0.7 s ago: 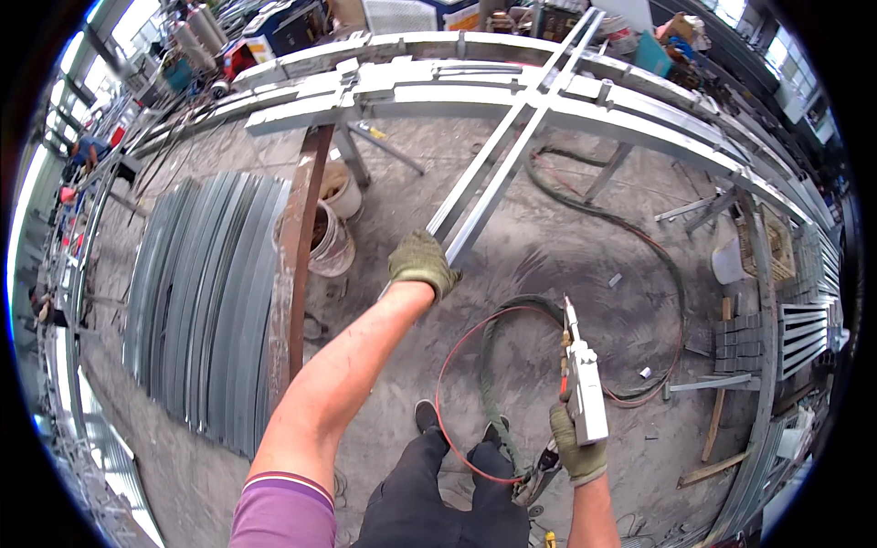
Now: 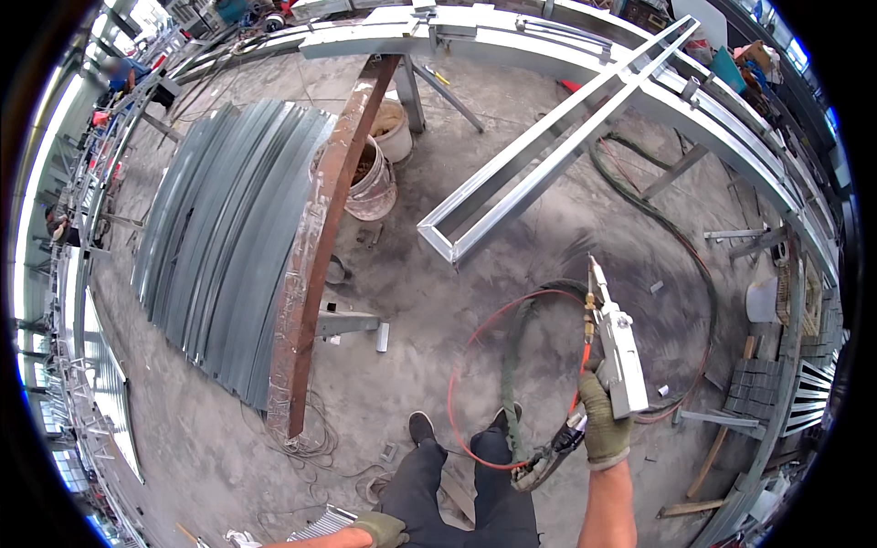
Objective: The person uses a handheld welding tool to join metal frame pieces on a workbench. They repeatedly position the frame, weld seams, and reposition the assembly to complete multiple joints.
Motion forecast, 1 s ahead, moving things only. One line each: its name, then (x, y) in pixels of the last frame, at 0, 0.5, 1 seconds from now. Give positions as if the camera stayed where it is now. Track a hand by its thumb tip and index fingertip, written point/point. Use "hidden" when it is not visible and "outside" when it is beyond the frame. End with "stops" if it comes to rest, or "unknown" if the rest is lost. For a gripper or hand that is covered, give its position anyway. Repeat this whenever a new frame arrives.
handheld welding gun with hose: (618, 352) (587, 355) (586, 339)
left hand: (409, 539)/(400, 533) (489, 546)/(478, 540) (435, 476)/(439, 455)
right hand: (583, 382)/(591, 365) (545, 385)/(552, 368) (544, 365)/(550, 344)

